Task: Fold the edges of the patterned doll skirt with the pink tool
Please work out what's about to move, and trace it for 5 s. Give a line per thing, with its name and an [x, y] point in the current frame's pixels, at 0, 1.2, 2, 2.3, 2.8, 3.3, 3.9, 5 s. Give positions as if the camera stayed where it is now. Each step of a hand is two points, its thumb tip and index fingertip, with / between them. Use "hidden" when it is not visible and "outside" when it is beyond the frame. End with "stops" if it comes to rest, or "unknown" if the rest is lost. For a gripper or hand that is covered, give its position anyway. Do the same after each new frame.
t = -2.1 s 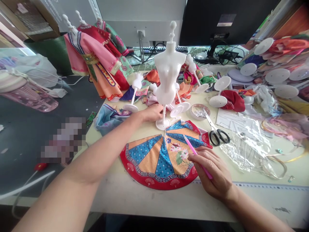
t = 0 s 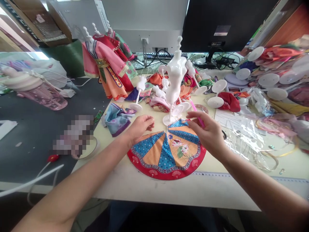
pink pen-shaped craft tool: [196, 113] [177, 99] [182, 115] [182, 142] [179, 151] [182, 149] [180, 151] [179, 155]
large bare white doll mannequin: [175, 79] [168, 78] [167, 74] stops
left hand: [155, 119]/[154, 122] [152, 130]/[151, 133] [156, 133]/[155, 134] [158, 136]/[158, 135] [158, 137]/[161, 136] [159, 136]/[160, 139] [159, 137]/[163, 139] [161, 140]/[164, 140]
right hand: [189, 122]/[187, 116] [163, 107]/[165, 111] [179, 126]/[174, 118] [181, 151]/[173, 145] [179, 158]/[171, 148] [182, 156]/[173, 146] [181, 158]/[173, 148] [179, 160]/[171, 152]

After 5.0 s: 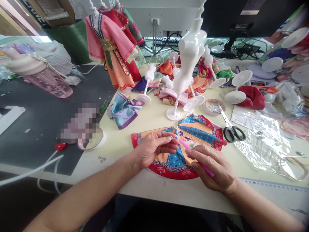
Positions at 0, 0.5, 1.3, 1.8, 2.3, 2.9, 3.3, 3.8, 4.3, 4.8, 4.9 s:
pink pen-shaped craft tool: [195, 157] [193, 158] [193, 158] [194, 158] [193, 159] [193, 159] [193, 159] [194, 158] [196, 158] [197, 164] [196, 168]
left hand: [173, 137]/[176, 137] [171, 135]/[172, 138] [173, 136]/[173, 140] [172, 139]/[173, 140] [171, 138]/[174, 139] [171, 139]/[175, 139] [172, 139]/[176, 140] [172, 140]/[178, 138] [169, 135]/[173, 131] [160, 129]/[163, 126] [158, 132]/[161, 129]
right hand: [194, 162]/[186, 153] [193, 164]/[185, 156] [193, 164]/[185, 156] [194, 164]/[185, 155] [194, 164]/[185, 157] [192, 164]/[185, 158] [193, 163]/[185, 157] [194, 162]/[186, 156] [196, 163]/[187, 157] [197, 169]/[187, 164] [196, 173]/[186, 168]

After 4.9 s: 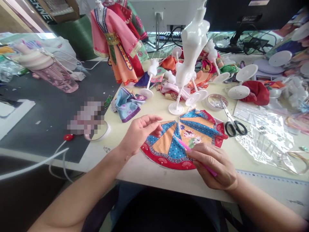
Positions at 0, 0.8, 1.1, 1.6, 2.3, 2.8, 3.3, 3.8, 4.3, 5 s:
pink pen-shaped craft tool: [196, 157] [178, 175] [177, 174] [176, 173] [176, 173] [181, 171] stops
left hand: [160, 123]/[163, 121] [150, 167]/[160, 161] [149, 170]/[160, 162] [150, 169]/[158, 163] [152, 170]/[160, 164] [154, 171]/[162, 164] [143, 167]/[152, 161] [132, 157]/[140, 151] [130, 153]/[137, 149] [135, 154]/[143, 151]
right hand: [196, 162]/[186, 156] [182, 180]/[175, 180] [180, 178]/[174, 179] [179, 177]/[173, 178] [178, 176]/[173, 176] [183, 175]/[176, 175] [185, 172]/[178, 172] [183, 172]/[176, 171] stops

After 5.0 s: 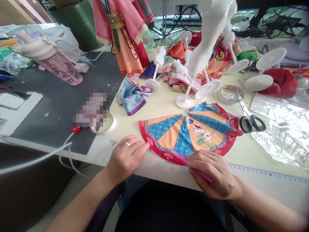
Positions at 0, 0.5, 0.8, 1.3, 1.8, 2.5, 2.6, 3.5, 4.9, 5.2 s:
pink pen-shaped craft tool: [191, 166] [190, 165] [194, 163] [198, 195] [196, 193] [194, 175] stops
left hand: [142, 148]/[150, 145] [147, 168]/[154, 164] [165, 177]/[174, 175] [160, 164]/[169, 162] [159, 164]/[168, 162] [162, 173]/[171, 168] [163, 175]/[172, 170] [164, 174]/[173, 170] [166, 172]/[174, 166] [167, 172]/[174, 166]
right hand: [193, 169]/[186, 167] [192, 169]/[181, 164] [195, 169]/[185, 163] [196, 196]/[189, 196] [196, 195]/[187, 194] [196, 179]/[189, 175] [196, 177]/[189, 174] stops

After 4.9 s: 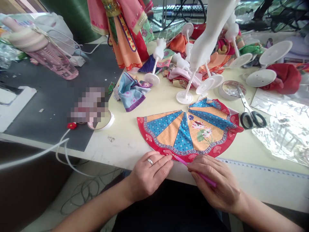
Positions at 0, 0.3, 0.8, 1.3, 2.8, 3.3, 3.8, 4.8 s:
pink pen-shaped craft tool: [193, 169] [193, 170] [194, 170] [196, 170] [216, 148] [217, 133] [217, 123] [213, 122]
patterned doll skirt with red border: [187, 129] [187, 129] [187, 129] [187, 129] [187, 132] [185, 127] [185, 123] [186, 122]
left hand: [165, 168]/[174, 162] [167, 169]/[174, 162] [167, 169]/[174, 162] [168, 168]/[175, 163] [146, 140]/[155, 136] [143, 123]/[149, 122] [144, 110]/[150, 110] [171, 82]/[174, 85]
right hand: [195, 172]/[188, 169] [195, 173]/[188, 169] [195, 174]/[188, 170] [198, 173]/[190, 171] [214, 154]/[204, 143] [216, 141]/[206, 133] [213, 130]/[209, 123] [209, 127]/[203, 119]

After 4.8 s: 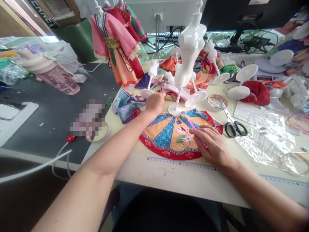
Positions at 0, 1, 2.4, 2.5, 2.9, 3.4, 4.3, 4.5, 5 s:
pink pen-shaped craft tool: [198, 133] [196, 138] [195, 135] [193, 136] [189, 137] [195, 135] [197, 136] [202, 145] [195, 155]
left hand: [163, 97]/[166, 99] [166, 122]/[171, 122] [183, 136]/[188, 128] [185, 138]/[189, 129] [186, 139]/[189, 130] [184, 138]/[194, 143] [183, 137]/[190, 144] [177, 132]/[183, 137] [173, 129]/[178, 134]
right hand: [196, 138]/[189, 130] [195, 144]/[187, 137] [190, 145]/[185, 139] [188, 145]/[184, 139] [187, 144]/[184, 142] [191, 141]/[187, 138] [195, 143]/[187, 136] [200, 149]/[192, 141] [195, 155]/[188, 154]

